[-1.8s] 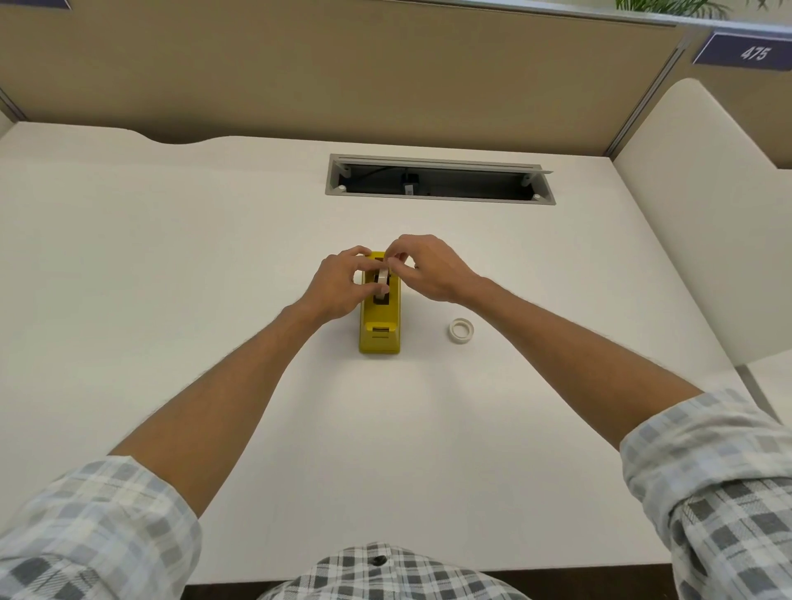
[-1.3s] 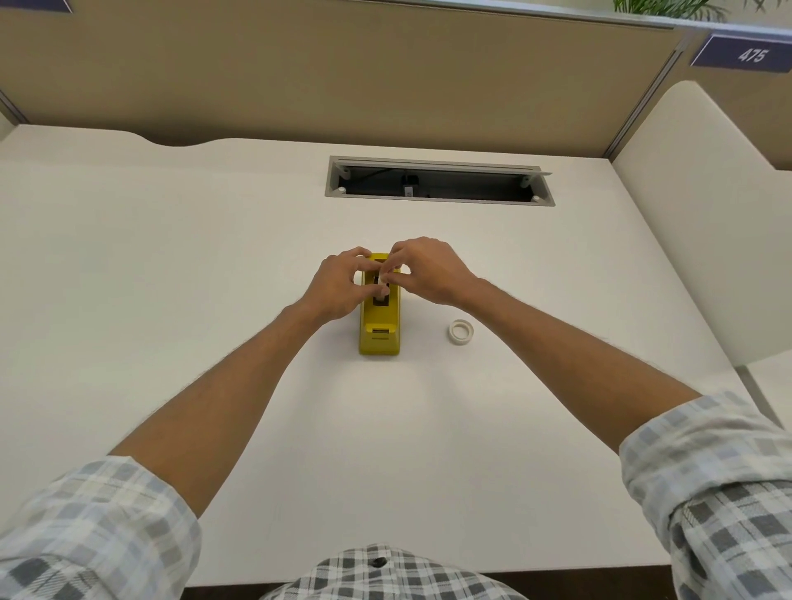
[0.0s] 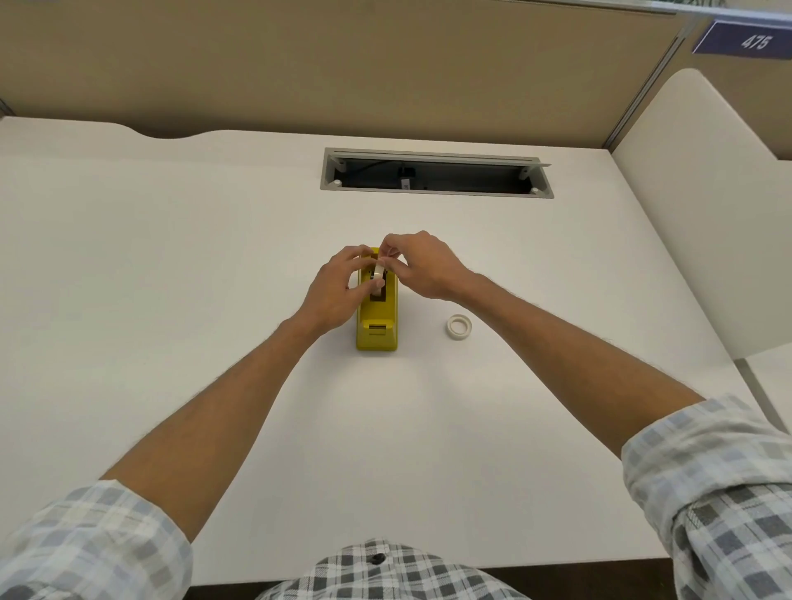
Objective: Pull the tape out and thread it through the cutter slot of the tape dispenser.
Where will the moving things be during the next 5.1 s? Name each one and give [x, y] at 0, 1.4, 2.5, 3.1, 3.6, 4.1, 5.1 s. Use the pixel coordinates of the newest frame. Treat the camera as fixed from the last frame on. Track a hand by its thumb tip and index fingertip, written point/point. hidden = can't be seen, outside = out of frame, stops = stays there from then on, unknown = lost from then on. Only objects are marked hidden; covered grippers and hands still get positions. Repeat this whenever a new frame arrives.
left hand: [381, 279]/[380, 266] [383, 287]/[382, 261] [362, 297]/[375, 260] [364, 297]/[374, 256] [365, 297]/[363, 279] [366, 305]/[375, 299] [373, 337]/[375, 326]
right hand: [380, 256]/[380, 255] [389, 248]/[387, 253] [382, 292]/[383, 296] [394, 325]/[390, 329] [388, 338]/[385, 335] stops

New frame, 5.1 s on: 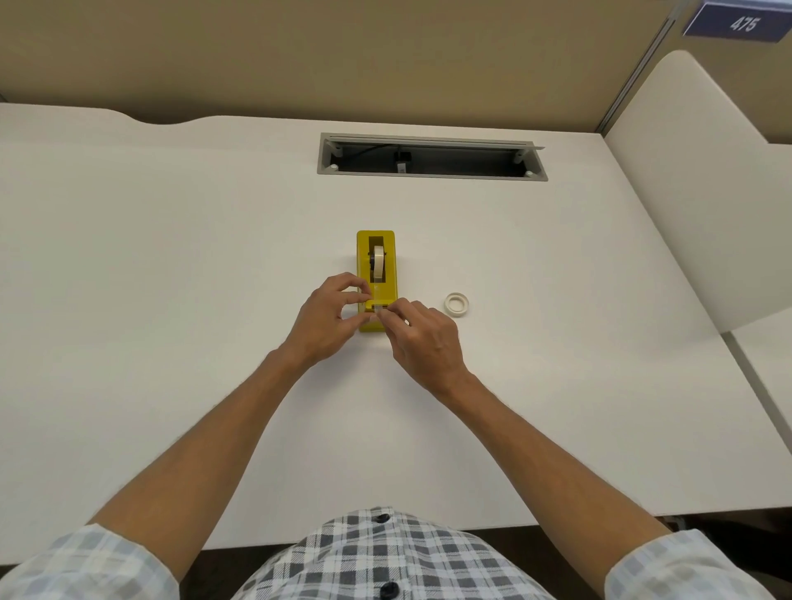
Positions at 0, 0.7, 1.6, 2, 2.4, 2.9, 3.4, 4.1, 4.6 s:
right hand: [385, 315]/[387, 311] [388, 318]/[384, 313] [394, 320]/[392, 316] [392, 322]/[391, 316] [392, 321]/[390, 315] [389, 326]/[388, 320] [384, 326]/[386, 320] [387, 316]/[395, 293] [388, 312]/[395, 293]

